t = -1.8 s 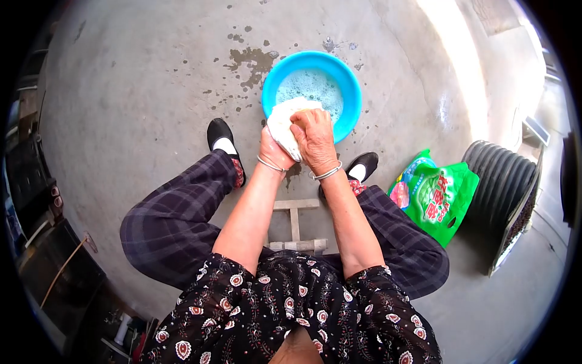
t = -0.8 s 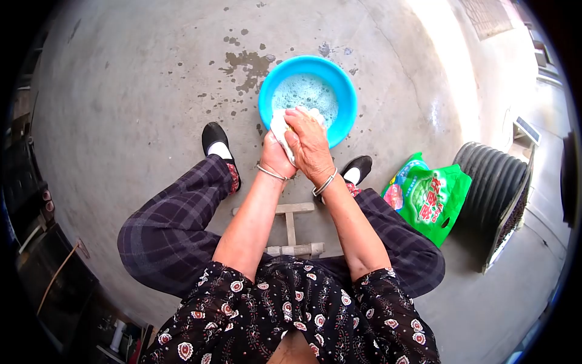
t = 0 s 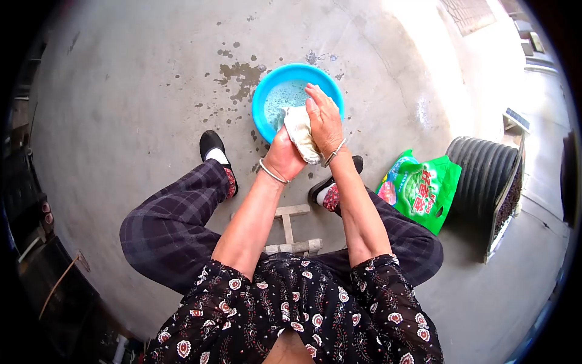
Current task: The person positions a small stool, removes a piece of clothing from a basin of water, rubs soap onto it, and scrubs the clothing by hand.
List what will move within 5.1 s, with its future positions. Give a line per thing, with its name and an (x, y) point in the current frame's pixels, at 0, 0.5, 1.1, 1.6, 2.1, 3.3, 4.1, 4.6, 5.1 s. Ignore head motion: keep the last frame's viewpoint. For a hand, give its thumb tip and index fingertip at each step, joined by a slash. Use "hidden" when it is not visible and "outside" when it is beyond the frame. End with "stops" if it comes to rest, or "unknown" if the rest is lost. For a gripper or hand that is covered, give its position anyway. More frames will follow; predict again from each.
white garment: (299, 133) (281, 134) (294, 140) (300, 137) (301, 141) (288, 149) (289, 145) (290, 141) (276, 135)
yellow soap bar: hidden hidden (334, 120) (332, 114) (320, 141) hidden (317, 137) (333, 121) (303, 155)
left hand: (291, 114)/(314, 105) (278, 121)/(304, 112) (272, 120)/(306, 106) (291, 122)/(318, 113) (294, 125)/(316, 119) (316, 127)/(318, 112) (285, 117)/(311, 123) (317, 156)/(314, 128) (274, 118)/(293, 114)
right hand: (307, 104)/(305, 90) (289, 128)/(285, 111) (345, 98)/(330, 100) (318, 108)/(322, 102) (306, 136)/(311, 130) (300, 103)/(307, 95) (312, 129)/(310, 124) (313, 118)/(321, 112) (296, 154)/(298, 148)

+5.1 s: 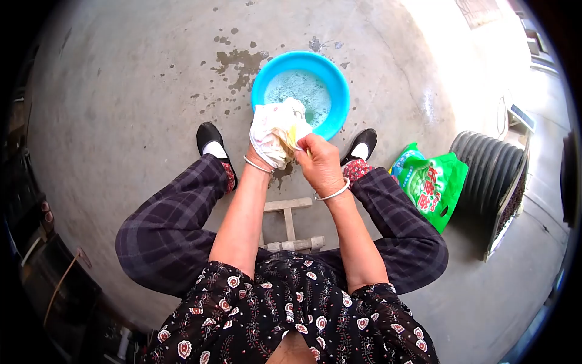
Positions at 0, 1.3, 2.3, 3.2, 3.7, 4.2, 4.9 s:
white garment: (277, 130) (285, 137) (283, 130) (289, 137) (293, 131) (288, 129) (301, 135)
yellow soap bar: (307, 152) hidden (305, 129) hidden hidden hidden (333, 121)
left hand: (276, 111)/(296, 107) (330, 136)/(327, 114) (278, 108)/(309, 105) (320, 132)/(313, 108) (313, 125)/(320, 107) (318, 133)/(315, 110) (294, 111)/(312, 108)
right hand: (299, 151)/(302, 145) (300, 107)/(299, 105) (287, 135)/(291, 134) (309, 85)/(311, 81) (321, 94)/(325, 101) (315, 78)/(308, 86) (335, 94)/(325, 96)

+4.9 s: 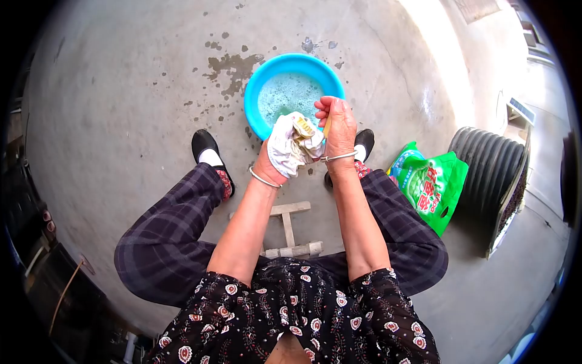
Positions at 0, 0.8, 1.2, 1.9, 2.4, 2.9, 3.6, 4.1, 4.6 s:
white garment: (294, 142) (292, 143) (277, 139) (282, 136) (297, 127) (293, 122) (291, 124) (285, 119) (270, 109)
yellow soap bar: (326, 127) hidden hidden hidden hidden (361, 122) (355, 118) stops
left hand: (285, 118)/(304, 114) (290, 119)/(310, 109) (277, 118)/(300, 106) (275, 116)/(296, 104) (282, 112)/(308, 104) (272, 108)/(298, 100) (263, 115)/(285, 108) (280, 105)/(285, 97) (265, 105)/(277, 104)
right hand: (328, 99)/(318, 100) (295, 101)/(299, 104) (287, 111)/(285, 110) (292, 106)/(292, 99) (310, 91)/(317, 95) (370, 114)/(369, 115) (332, 94)/(325, 102) (275, 97)/(285, 106) (257, 114)/(268, 124)

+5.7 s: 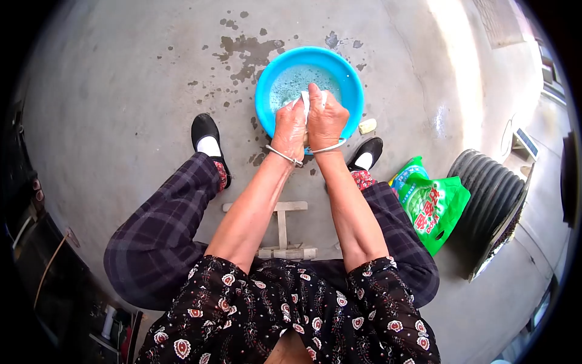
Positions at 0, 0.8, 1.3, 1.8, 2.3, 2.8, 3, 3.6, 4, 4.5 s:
white garment: (305, 105) (287, 101) (305, 114) (290, 102) (302, 112) (296, 109) (289, 101) (293, 102) stops
left hand: (301, 96)/(312, 100) (291, 100)/(301, 101) (288, 92)/(301, 89) (259, 85)/(281, 79) (288, 111)/(294, 92) (288, 88)/(299, 91) (296, 95)/(298, 94) (298, 98)/(311, 102) stops
right hand: (302, 94)/(305, 109) (283, 105)/(295, 114) (327, 87)/(325, 106) (332, 108)/(335, 101) (334, 109)/(337, 99) (298, 121)/(308, 121) (286, 111)/(294, 122) (298, 101)/(304, 115) (296, 102)/(296, 111) (301, 101)/(303, 117)

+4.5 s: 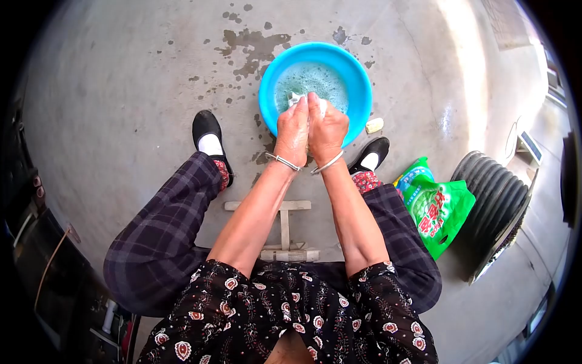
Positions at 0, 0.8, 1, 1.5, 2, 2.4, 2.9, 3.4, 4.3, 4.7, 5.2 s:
white garment: (303, 102) (298, 97) (309, 94) (306, 99) (314, 102) (307, 107) (309, 97) (310, 102) (313, 97) (316, 109) (321, 98)
left hand: (304, 96)/(317, 103) (288, 85)/(295, 86) (298, 88)/(307, 91) (306, 86)/(315, 92) (310, 91)/(320, 103) (297, 92)/(305, 96) (305, 90)/(315, 97) (308, 91)/(314, 99) (309, 91)/(317, 95) (313, 98)/(321, 98) (303, 97)/(303, 79)
right hand: (308, 101)/(309, 117) (299, 116)/(298, 108) (301, 96)/(308, 97) (308, 97)/(312, 103) (319, 90)/(320, 101) (322, 88)/(332, 86) (308, 89)/(315, 95) (304, 95)/(305, 104) (314, 95)/(319, 100) (330, 104)/(333, 88) (335, 105)/(344, 93)

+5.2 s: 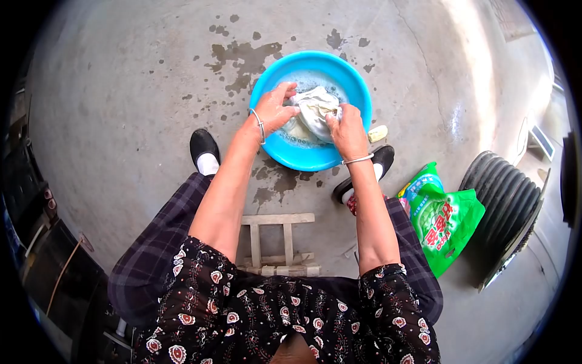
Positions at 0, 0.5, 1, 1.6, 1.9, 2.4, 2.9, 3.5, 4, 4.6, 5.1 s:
white garment: (316, 112) (308, 126) (302, 112) (310, 124) (299, 120) (298, 114) (310, 126) (308, 113) (318, 111) (320, 124) (322, 117)
left hand: (295, 112)/(295, 93) (283, 105)/(293, 107) (291, 101)/(304, 105) (294, 106)/(299, 112) (281, 103)/(289, 106) (294, 96)/(305, 99) (297, 107)/(302, 109) (302, 104)/(308, 109) (302, 124)/(293, 106) (290, 135)/(294, 129) (294, 122)/(294, 110)
right hand: (331, 118)/(340, 104) (316, 119)/(311, 108) (297, 115)/(300, 116) (325, 99)/(332, 99) (299, 117)/(301, 110) (298, 112)/(301, 114) (322, 98)/(327, 104) (304, 105)/(309, 109) (346, 109)/(346, 115) (345, 127)/(354, 120) (353, 124)/(355, 126)

